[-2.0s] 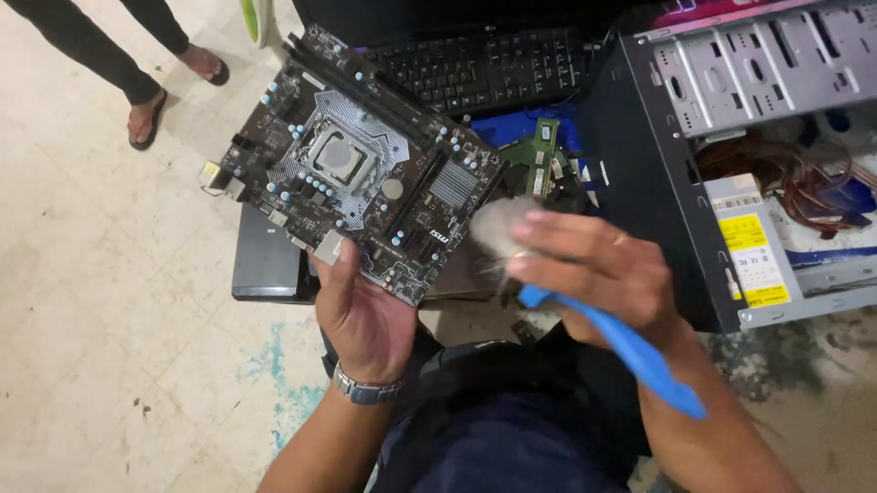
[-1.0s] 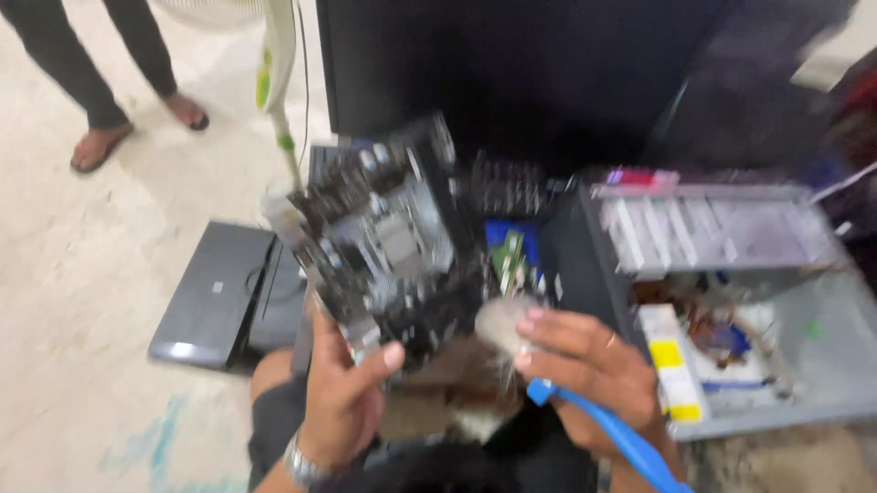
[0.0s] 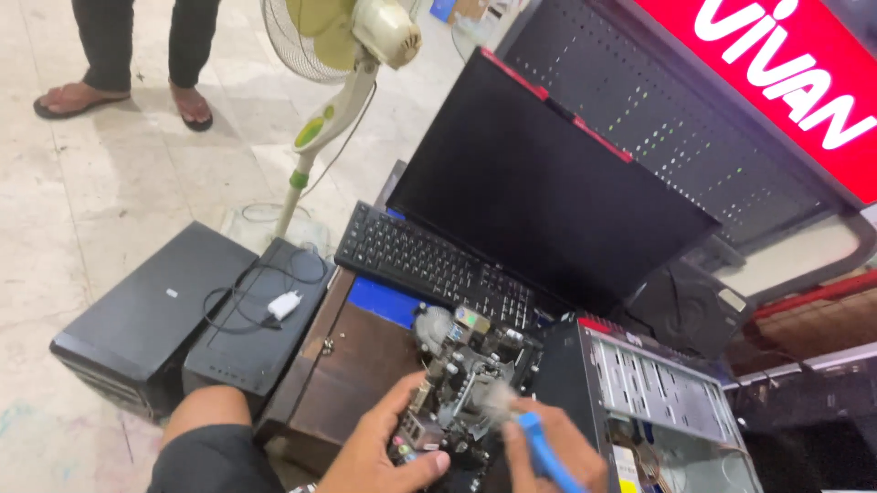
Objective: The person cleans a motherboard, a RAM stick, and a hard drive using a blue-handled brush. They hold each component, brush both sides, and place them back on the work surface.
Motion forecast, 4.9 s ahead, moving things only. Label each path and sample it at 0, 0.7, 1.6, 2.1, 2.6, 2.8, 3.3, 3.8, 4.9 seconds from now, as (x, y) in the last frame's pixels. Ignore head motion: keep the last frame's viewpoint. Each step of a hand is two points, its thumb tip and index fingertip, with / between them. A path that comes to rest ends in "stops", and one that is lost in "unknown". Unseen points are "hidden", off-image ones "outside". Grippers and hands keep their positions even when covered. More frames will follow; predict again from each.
black MSI motherboard: (466, 390) (431, 377) (490, 343) (504, 361) (509, 353) (511, 358) (513, 351) (492, 361) (500, 347)
blue-handled brush: (534, 441) (509, 439) (666, 353) (623, 377) (693, 362) (661, 356) (680, 352) (661, 363) (643, 357)
left hand: (447, 453)/(445, 374) (404, 418)/(415, 358) (457, 389)/(459, 331) (472, 395)/(473, 343) (472, 394)/(467, 337) (483, 404)/(481, 338) (472, 402)/(483, 332) (454, 422)/(455, 347) (482, 391)/(463, 330)
right hand: (511, 420)/(510, 402) (469, 430)/(476, 416) (595, 323)/(607, 315) (557, 362)/(561, 352) (639, 323)/(649, 323) (591, 344)/(599, 347) (613, 336)/(617, 328) (594, 343)/(599, 337) (581, 333)/(585, 332)

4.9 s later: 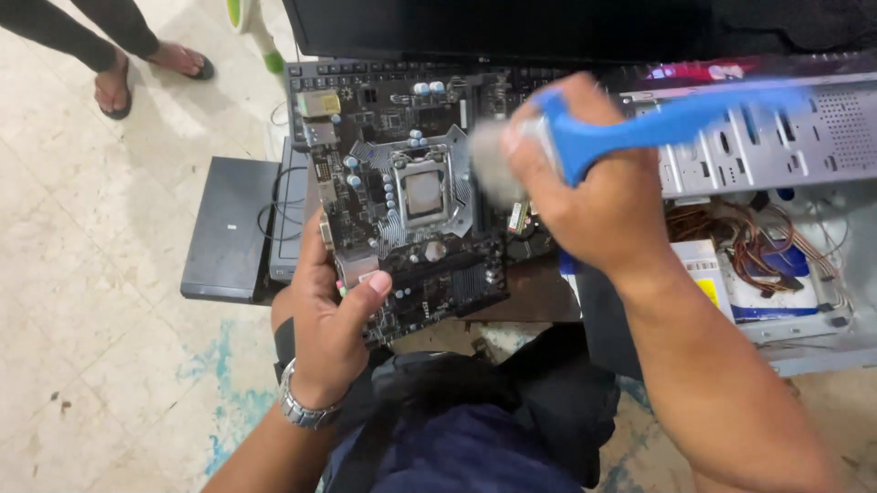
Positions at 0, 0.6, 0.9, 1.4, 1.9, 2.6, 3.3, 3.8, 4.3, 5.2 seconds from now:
black MSI motherboard: (404, 203) (412, 218) (401, 219) (415, 226) (447, 246) (465, 256) (483, 261) (437, 302) (419, 272) (460, 270)
blue-handled brush: (630, 133) (553, 167) (554, 173) (621, 149) (583, 148) (592, 163) hidden hidden (626, 148) (561, 194)
left hand: (378, 272)/(352, 198) (388, 276)/(362, 213) (376, 277)/(346, 213) (384, 278)/(359, 210) (408, 289)/(402, 230) (421, 281)/(427, 228) (434, 348)/(459, 254) (427, 349)/(443, 325) (377, 337)/(410, 259) (430, 288)/(426, 229)
right hand: (511, 137)/(524, 130) (510, 211)/(512, 225) (505, 200)/(533, 209) (521, 194)/(528, 176) (511, 164)/(540, 187) (486, 167)/(495, 174) unknown

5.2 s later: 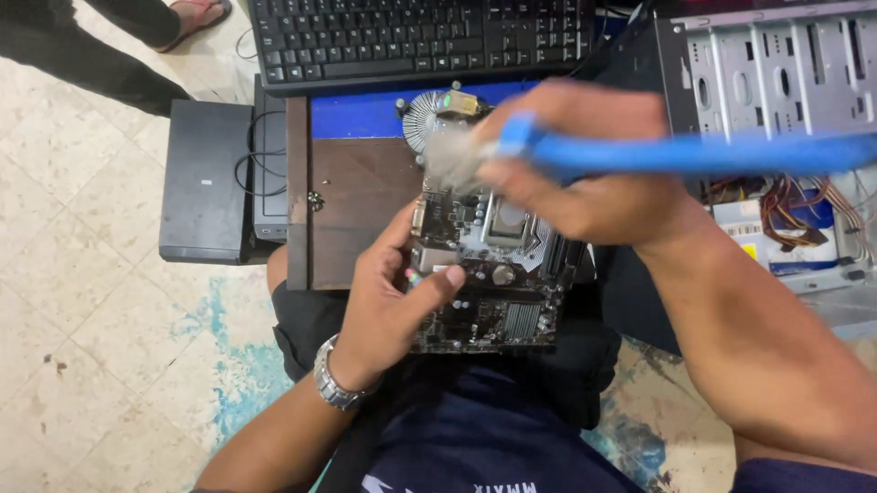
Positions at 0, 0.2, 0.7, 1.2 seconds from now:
blue-handled brush: (637, 153) (651, 156) (639, 154) (560, 220)
left hand: (460, 267)/(449, 193) (469, 275)/(457, 197) (474, 281)/(457, 224) (466, 286)/(460, 224)
right hand: (497, 151)/(496, 127) (500, 179)/(496, 152) (502, 209)/(497, 175) (462, 270)/(444, 231)

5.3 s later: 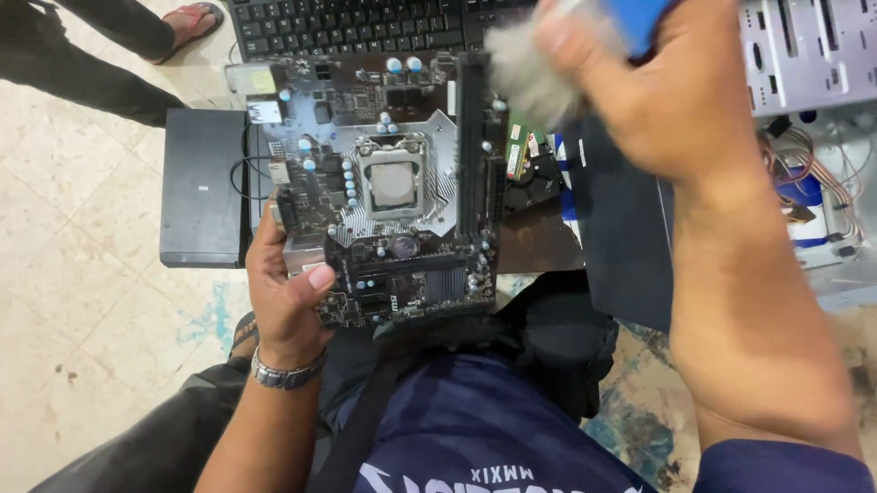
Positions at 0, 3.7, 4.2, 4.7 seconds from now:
black MSI motherboard: (373, 189) (448, 296) (388, 207) (386, 161)
blue-handled brush: (596, 34) (645, 84) (564, 156) (489, 254)
left hand: (328, 269)/(308, 187) (394, 349)/(437, 276) (354, 272)/(327, 207) (381, 264)/(315, 199)
right hand: (548, 25)/(568, 12) (665, 20)/(634, 27) (428, 160)/(427, 126) (434, 272)/(409, 268)

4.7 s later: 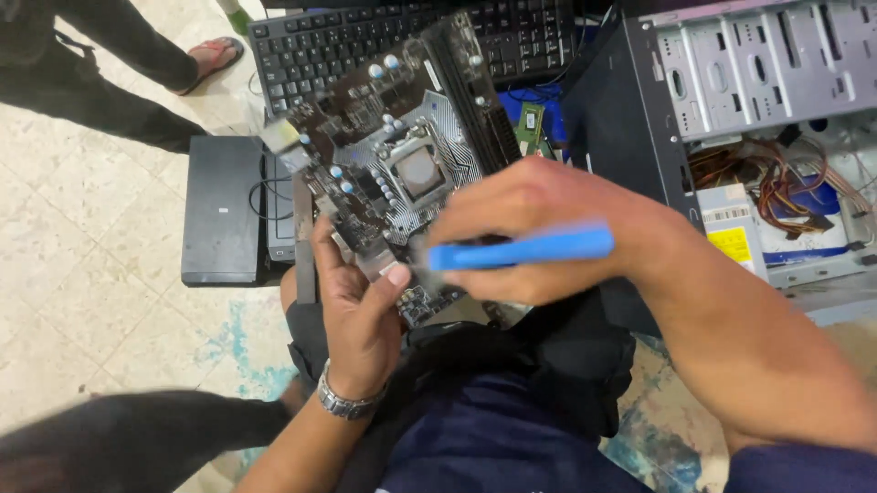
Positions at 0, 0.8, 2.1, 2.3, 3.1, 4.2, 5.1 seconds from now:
black MSI motherboard: (404, 171) (345, 182) (336, 200) (357, 204) (278, 219) (356, 222) (357, 224)
blue-handled brush: (507, 255) (529, 334) (512, 368) (571, 346) (590, 344) (644, 308) (591, 343)
left hand: (401, 269)/(337, 208) (393, 322)/(284, 274) (388, 312)/(344, 270) (408, 318)/(376, 279) (384, 325)/(351, 301) (382, 331)/(332, 253) (380, 338)/(381, 284)
right hand: (453, 273)/(429, 270) (519, 292)/(474, 270) (471, 335)/(447, 326) (489, 320)/(492, 294) (499, 307)/(507, 284) (566, 281)/(570, 251) (512, 315)/(513, 300)

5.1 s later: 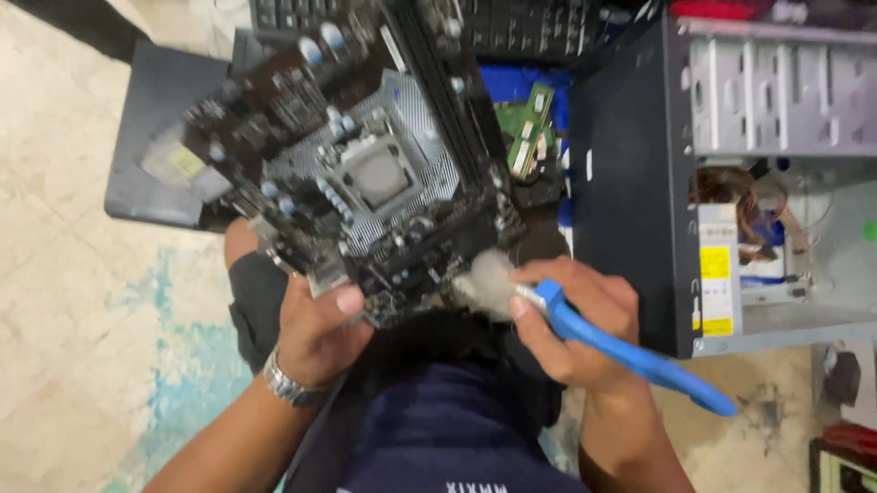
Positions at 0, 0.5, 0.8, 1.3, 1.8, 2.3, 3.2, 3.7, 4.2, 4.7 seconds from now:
black MSI motherboard: (354, 171) (416, 181) (457, 216) (452, 226) (463, 227) (464, 247) (457, 242) (426, 228) (407, 310) (428, 344)
blue-handled brush: (589, 333) (630, 331) (705, 304) (608, 299) (605, 323) (603, 322) (599, 335) (688, 317) (632, 355) (631, 367)
left hand: (359, 301)/(370, 243) (391, 295)/(374, 260) (403, 316)/(410, 235) (416, 321)/(421, 237) (425, 334)/(427, 233) (425, 343)/(441, 238) (419, 334)/(428, 278) (388, 321)/(388, 286) (326, 427)/(365, 302) (268, 453)/(360, 325)
right hand: (511, 295)/(513, 279) (541, 264)/(549, 245) (645, 228)/(694, 197) (544, 226)/(563, 205) (543, 243)/(558, 222) (546, 250)/(565, 229) (546, 252)/(553, 249) (627, 251)/(651, 240) (593, 322)/(608, 301) (582, 327)/(603, 306)

